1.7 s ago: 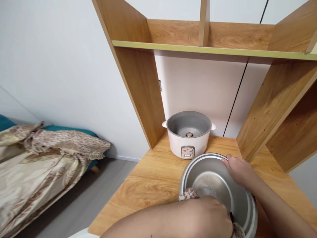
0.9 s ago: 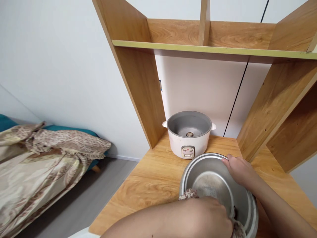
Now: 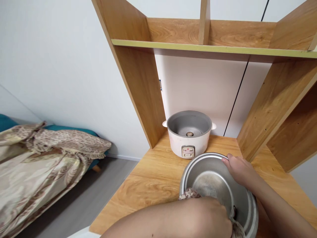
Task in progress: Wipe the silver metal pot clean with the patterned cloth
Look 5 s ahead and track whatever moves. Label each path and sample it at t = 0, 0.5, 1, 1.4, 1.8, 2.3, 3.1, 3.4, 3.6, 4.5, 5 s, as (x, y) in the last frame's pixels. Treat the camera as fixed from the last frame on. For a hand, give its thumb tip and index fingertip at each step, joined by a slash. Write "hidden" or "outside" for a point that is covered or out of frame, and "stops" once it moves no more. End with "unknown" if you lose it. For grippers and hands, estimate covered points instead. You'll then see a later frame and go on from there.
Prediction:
patterned cloth: (191, 194) (232, 222) (232, 221) (191, 194) stops
left hand: outside outside outside outside/(215, 237) outside/(215, 237) outside outside/(215, 237) stops

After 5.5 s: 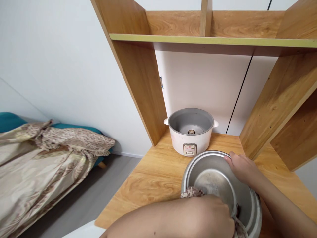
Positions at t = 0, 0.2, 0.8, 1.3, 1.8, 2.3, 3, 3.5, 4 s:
left hand: outside/(213, 237) outside/(218, 235) outside/(218, 236) outside/(218, 237) outside/(218, 237) outside outside/(220, 237) stops

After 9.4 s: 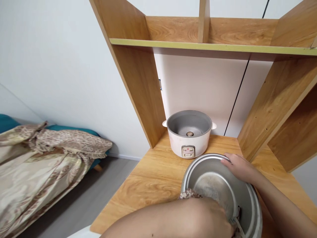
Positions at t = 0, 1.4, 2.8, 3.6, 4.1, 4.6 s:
patterned cloth: (191, 194) (188, 194) (188, 195) (188, 193) (235, 226) (234, 225)
left hand: outside outside/(222, 232) outside/(222, 232) outside/(223, 234) outside/(216, 237) outside/(214, 237)

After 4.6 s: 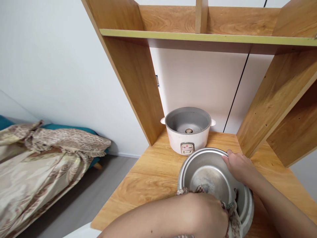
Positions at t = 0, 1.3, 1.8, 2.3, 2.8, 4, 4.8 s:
silver metal pot: (215, 190) (216, 189) (216, 189) (215, 189) (215, 189) (223, 193) (216, 189)
patterned cloth: (233, 219) (234, 218) (236, 222) (237, 225) (237, 225) (188, 190) (189, 191)
left hand: outside/(214, 230) (213, 237)/(219, 226) (222, 236)/(222, 224) (221, 237)/(223, 226) (223, 237)/(223, 228) outside/(212, 237) (219, 232)/(218, 228)

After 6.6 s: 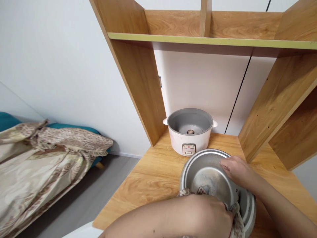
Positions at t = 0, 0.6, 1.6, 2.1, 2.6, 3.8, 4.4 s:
patterned cloth: (236, 220) (189, 191) stops
left hand: outside/(224, 227) (224, 237)/(224, 229) outside/(228, 225) (230, 235)/(226, 227) (229, 236)/(225, 231) outside/(223, 229) outside/(222, 232)

